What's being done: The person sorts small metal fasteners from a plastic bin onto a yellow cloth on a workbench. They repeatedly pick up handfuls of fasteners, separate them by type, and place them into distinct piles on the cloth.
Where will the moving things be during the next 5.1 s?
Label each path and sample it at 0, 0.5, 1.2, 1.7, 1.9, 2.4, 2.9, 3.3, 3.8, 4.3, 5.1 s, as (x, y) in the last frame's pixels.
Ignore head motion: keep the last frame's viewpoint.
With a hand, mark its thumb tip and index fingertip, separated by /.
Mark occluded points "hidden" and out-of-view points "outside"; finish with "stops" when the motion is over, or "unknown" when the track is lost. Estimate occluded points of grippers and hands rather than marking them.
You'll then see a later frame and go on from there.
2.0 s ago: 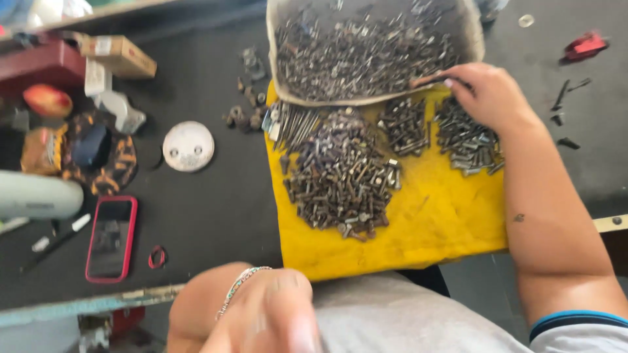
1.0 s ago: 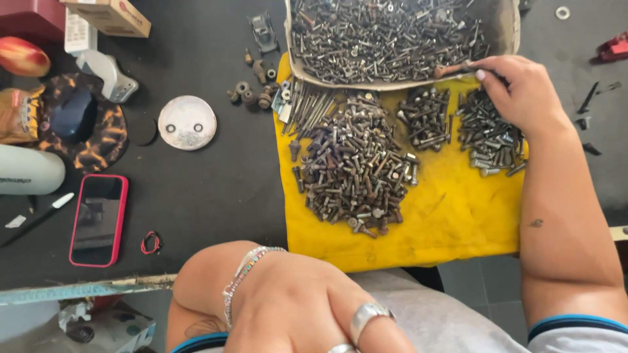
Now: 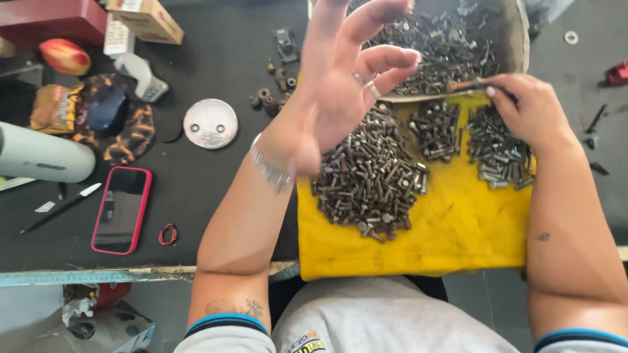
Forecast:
left hand: (294, 175)/outside (258, 28)/outside (316, 62)/(333, 28) (328, 64)/(337, 48) (354, 70)/(363, 58) (376, 57)/(368, 51) (474, 93)/(464, 93) (509, 129)/(504, 136) (419, 79)/(427, 63) (323, 69)/(332, 60) (316, 71)/(323, 78)
right hand: (493, 90)/(487, 82) (492, 89)/(489, 80) (491, 88)/(486, 83) (491, 88)/(487, 80) (492, 87)/(487, 80) (491, 87)/(483, 81) (487, 88)/(479, 79) (528, 73)/(522, 61) (512, 77)/(504, 69) (486, 89)/(481, 81) (483, 89)/(477, 82)

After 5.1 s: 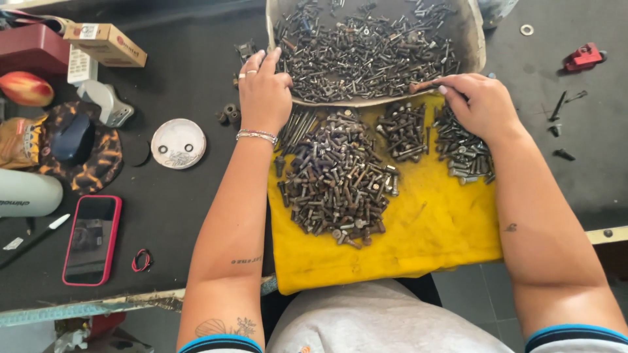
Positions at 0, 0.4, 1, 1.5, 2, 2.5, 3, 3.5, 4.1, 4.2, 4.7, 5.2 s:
small steel bolt: hidden hidden hidden hidden hidden hidden (403, 89) (490, 107) hidden hidden hidden hidden
left hand: (281, 83)/(289, 89) (282, 85)/(294, 92) (277, 82)/(297, 73) (278, 81)/(299, 71) (323, 63)/(334, 54) (339, 57)/(339, 46) (394, 95)/(406, 89) (451, 119)/(471, 124) (301, 78)/(300, 59) (294, 77)/(301, 59) (295, 77)/(296, 52) (292, 77)/(291, 42)
right hand: (445, 88)/(439, 82) (445, 88)/(439, 81) (445, 88)/(439, 81) (446, 89)/(439, 81) (444, 88)/(436, 81) (445, 88)/(436, 83) (445, 93)/(434, 84) (483, 69)/(478, 62) (472, 76)/(463, 70) (470, 75)/(463, 67) (450, 89)/(450, 80) (432, 91)/(431, 86)

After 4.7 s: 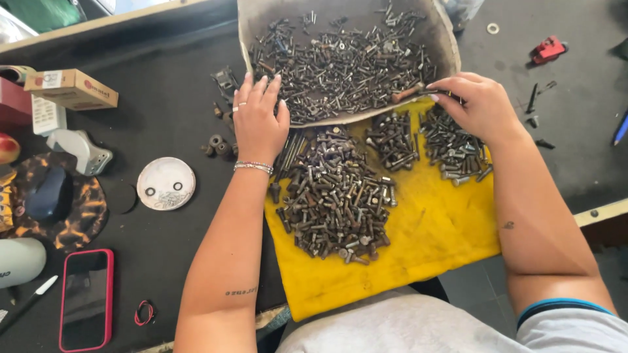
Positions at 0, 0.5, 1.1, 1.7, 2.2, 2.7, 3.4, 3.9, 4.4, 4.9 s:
short dark bolt: hidden hidden hidden (384, 96) (427, 151) (429, 175) (378, 201) hidden hidden hidden
right hand: (435, 97)/(433, 88) (419, 103)/(417, 97) (385, 77)/(395, 76) (383, 100)/(382, 89) (427, 162)/(428, 146) (429, 188)/(426, 174) (383, 207)/(380, 198) (414, 169)/(408, 153) (383, 165)/(368, 149) (398, 151)/(376, 140)

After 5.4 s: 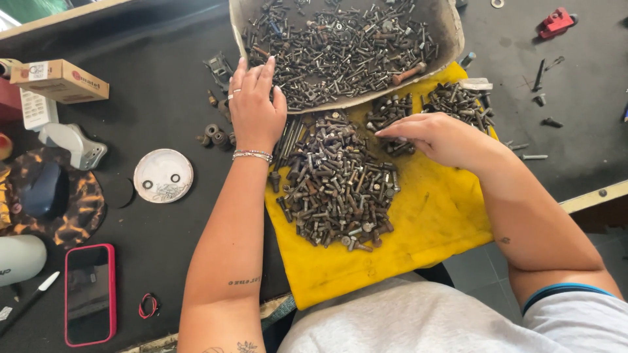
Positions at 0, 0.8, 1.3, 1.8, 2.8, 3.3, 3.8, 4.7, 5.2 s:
small handful of dark bolts: hidden hidden hidden hidden (371, 15) (374, 22) (376, 17) (443, 60) (440, 68)
left hand: (274, 88)/(272, 60) (277, 86)/(274, 58) (276, 86)/(275, 59) (276, 86)/(275, 60) (276, 86)/(275, 60) (276, 87)/(275, 61) (277, 86)/(275, 61) (276, 86)/(276, 62) (273, 89)/(278, 73)
right hand: (425, 136)/(381, 135) (377, 19)/(376, 12) (388, 25)/(371, 18) (390, 15)/(383, 16) (363, 24)/(371, 23) (377, 32)/(383, 26) (367, 24)/(377, 16) (429, 56)/(437, 59) (436, 66)/(451, 75)

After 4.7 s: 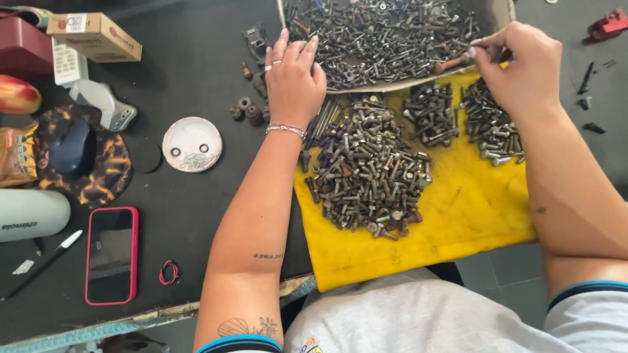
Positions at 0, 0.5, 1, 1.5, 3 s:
small handful of dark bolts: (491, 52) (482, 62) (494, 66) (506, 61) (491, 48)
left hand: (313, 63)/(316, 39) (310, 66)/(316, 51) (310, 65)/(316, 52) (306, 69)/(312, 24) (346, 54)/(345, 41)
right hand: (476, 47)/(484, 51) (479, 60)/(494, 70) (490, 67)/(505, 69) (492, 67)/(515, 66) (485, 58)/(492, 40)

